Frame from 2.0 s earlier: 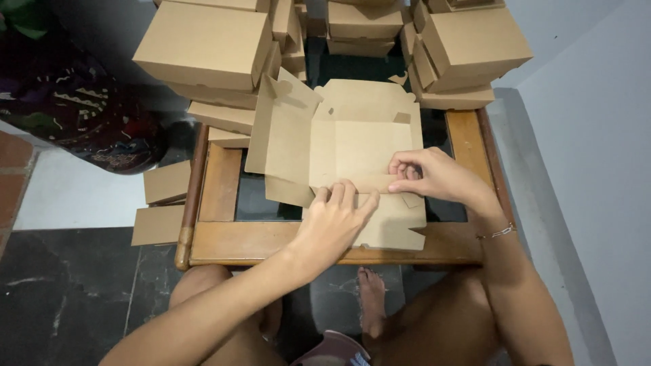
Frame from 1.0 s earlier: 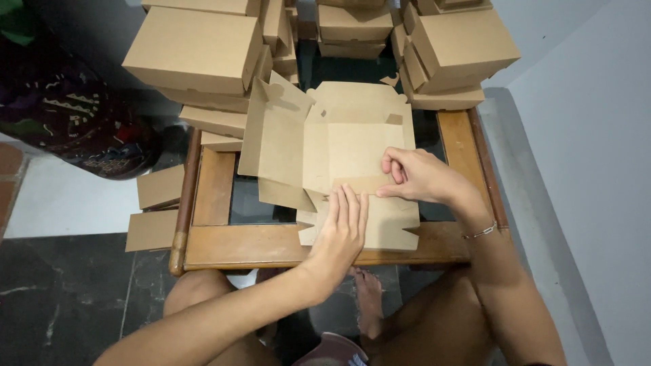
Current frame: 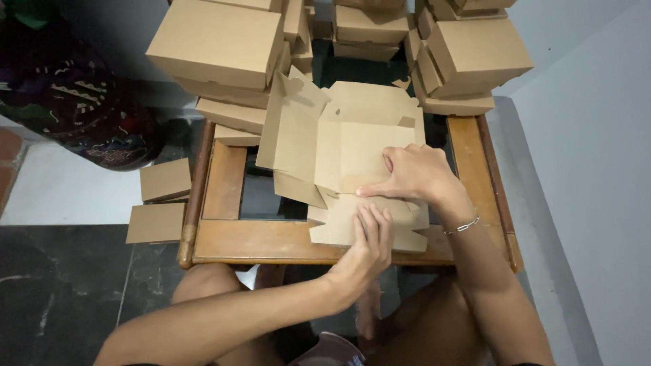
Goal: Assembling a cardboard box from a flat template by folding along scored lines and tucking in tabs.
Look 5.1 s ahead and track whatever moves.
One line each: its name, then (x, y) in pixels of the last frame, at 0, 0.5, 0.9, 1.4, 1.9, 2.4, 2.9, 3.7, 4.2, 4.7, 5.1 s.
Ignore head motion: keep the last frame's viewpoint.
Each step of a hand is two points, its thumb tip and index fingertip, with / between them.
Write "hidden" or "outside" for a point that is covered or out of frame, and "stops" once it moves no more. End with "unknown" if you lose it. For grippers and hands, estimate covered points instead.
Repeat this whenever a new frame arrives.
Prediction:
brown cardboard box template: (337, 145) (337, 143) (338, 143) (337, 143) (340, 142) (342, 142) (343, 145) (350, 151) (352, 149) (348, 140) (352, 136)
left hand: (369, 237)/(380, 206) (370, 239)/(381, 206) (365, 238)/(371, 213) (350, 242)/(373, 210) (350, 253)/(374, 209) (356, 271)/(386, 193) (391, 260)/(390, 197) (328, 191)/(324, 152) (296, 161)/(321, 154) (321, 147)/(318, 120) (330, 134)/(324, 129)
right hand: (360, 196)/(404, 177) (349, 190)/(401, 170) (367, 187)/(399, 170) (372, 199)/(405, 174) (403, 204)/(435, 182) (415, 218)/(426, 186) (410, 206)/(412, 195) (411, 205)/(415, 204) (400, 203)/(402, 203) (398, 203)/(395, 201) (399, 205)/(392, 204)

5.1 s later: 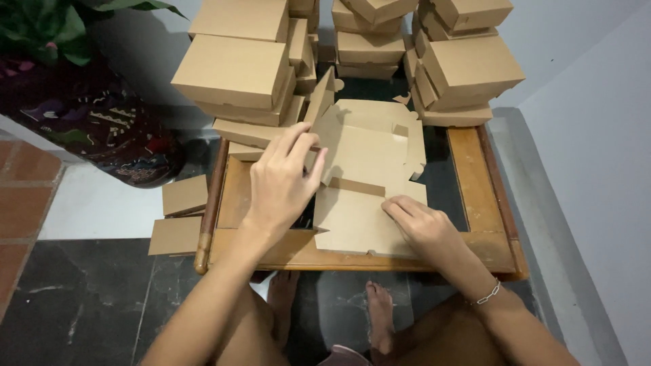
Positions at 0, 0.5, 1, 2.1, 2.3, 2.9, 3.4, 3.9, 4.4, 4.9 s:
brown cardboard box template: (343, 149) (340, 145) (330, 143) (333, 148) (334, 149) (333, 148) (334, 145) stops
left hand: (322, 148)/(316, 143) (318, 167)/(300, 148) (324, 171)/(321, 158) (375, 208)/(368, 205) (376, 209)/(369, 206) (376, 208)/(368, 204) (374, 205)/(369, 203) (369, 199)/(370, 200) (368, 195)/(369, 199) (371, 190)/(375, 193)
right hand: (391, 211)/(386, 210) (387, 209)/(385, 204) (387, 204)/(386, 195) (388, 195)/(399, 193) (387, 195)/(399, 188) (394, 198)/(406, 185) (387, 198)/(402, 185) (390, 194)/(408, 181) (399, 192)/(407, 180) (389, 197)/(403, 183)

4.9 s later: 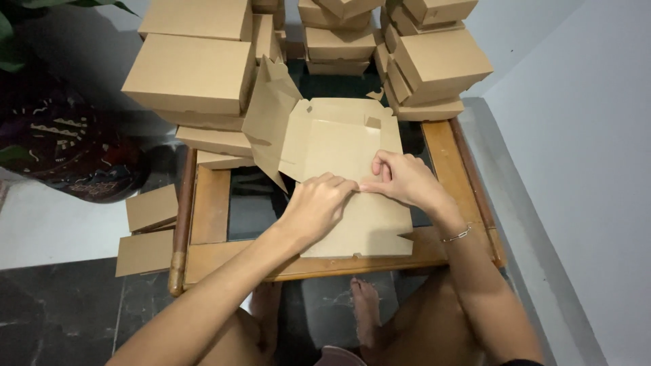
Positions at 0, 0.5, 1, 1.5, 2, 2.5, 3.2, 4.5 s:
brown cardboard box template: (309, 139) (308, 142) (309, 141) (307, 141) (310, 143) (330, 142) (338, 146) (377, 157)
left hand: (348, 189)/(353, 190) (348, 182)/(350, 184) (351, 184)/(348, 187) (351, 187)/(347, 186) (362, 191)/(359, 172) (297, 169)/(280, 136) (260, 145)/(257, 130) (303, 161)/(311, 177)
right hand: (366, 193)/(380, 178) (367, 196)/(377, 179) (368, 196)/(369, 179) (367, 196)/(372, 191) (362, 191)/(361, 189) (402, 169)/(401, 166) (427, 154)/(429, 150) (425, 143)/(433, 117)

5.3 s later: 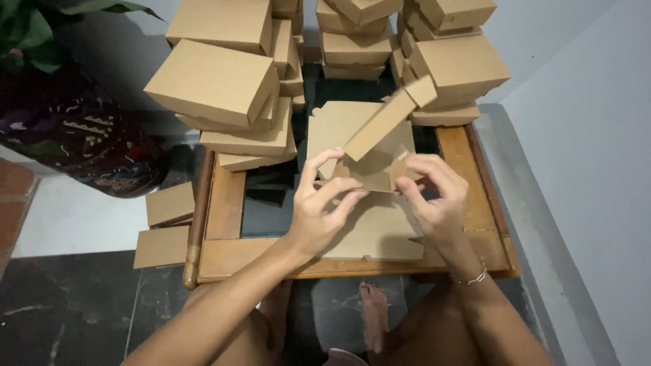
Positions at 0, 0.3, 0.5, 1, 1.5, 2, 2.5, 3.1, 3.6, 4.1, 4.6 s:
brown cardboard box template: (380, 147) (354, 151) (354, 151) (369, 147) (359, 151) (359, 152) (358, 152) (359, 149) (358, 151) (369, 158) (365, 154)
left hand: (367, 190)/(362, 185) (361, 177)/(351, 183) (361, 172)/(349, 182) (382, 180)/(382, 184) (376, 182)/(384, 183) (377, 182)/(386, 184) (376, 180)/(384, 181) (367, 168)/(375, 170) (370, 174)/(380, 180) (394, 185)/(398, 191) (393, 165)/(401, 175)
right hand: (398, 175)/(401, 165) (399, 175)/(396, 179) (404, 171)/(398, 177) (403, 165)/(405, 167) (381, 169)/(384, 167) (374, 176)/(380, 175) (376, 178)/(376, 173) (376, 166)/(370, 154) (377, 179)/(376, 167) (405, 195)/(405, 182) (408, 164)/(409, 162)

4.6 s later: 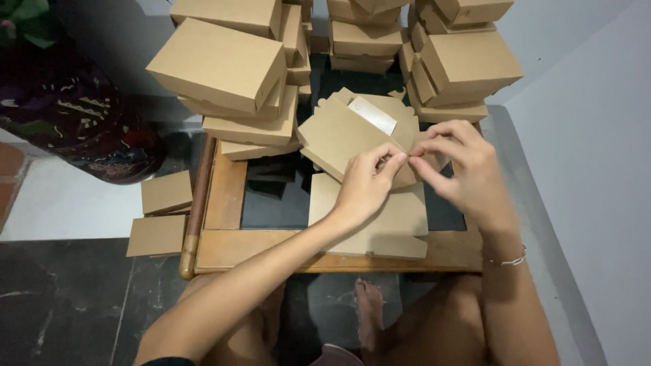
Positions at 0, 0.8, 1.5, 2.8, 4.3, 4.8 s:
brown cardboard box template: (372, 143) (364, 149) (374, 148) (397, 155) (388, 155) (388, 153)
left hand: (400, 157)/(408, 167) (390, 167)/(400, 174) (395, 166)/(403, 163) (416, 170)/(431, 168) (421, 168)/(429, 167) (417, 167)/(424, 165)
right hand: (416, 156)/(418, 154) (410, 174)/(416, 167) (426, 144)/(425, 135) (417, 173)/(415, 164) (431, 165)/(424, 157) (439, 159)/(442, 161)

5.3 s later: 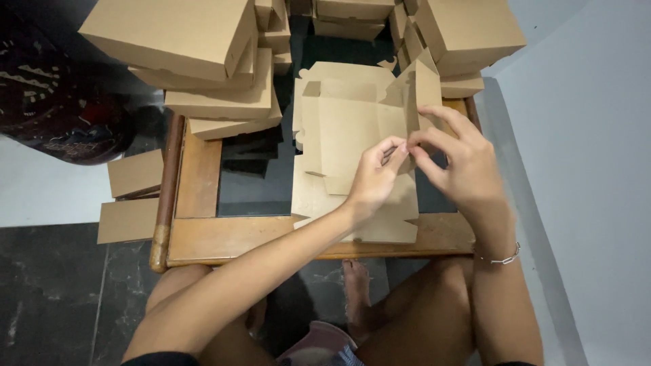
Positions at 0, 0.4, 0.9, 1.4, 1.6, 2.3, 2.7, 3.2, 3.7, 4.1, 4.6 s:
brown cardboard box template: (371, 131) (369, 131) (367, 131) (366, 130) (366, 130) (381, 146) (394, 155) (371, 153) (364, 156) stops
left hand: (407, 144)/(420, 146) (404, 145)/(421, 149) (402, 145)/(419, 149) (399, 142)/(414, 154) (401, 143)/(413, 157) (432, 147)/(436, 155) (436, 182)/(438, 176) (417, 158)/(423, 164) (421, 157)/(429, 156) (424, 158)/(431, 158) (426, 159)/(434, 157)
right hand: (414, 148)/(413, 149) (411, 152)/(406, 147) (413, 151)/(407, 139) (433, 141)/(421, 136) (427, 146)/(422, 145) (463, 158)/(467, 149) (478, 174)/(486, 168) (450, 171)/(462, 171) (433, 162)/(447, 162) (438, 167)/(452, 164) (447, 166)/(455, 158)

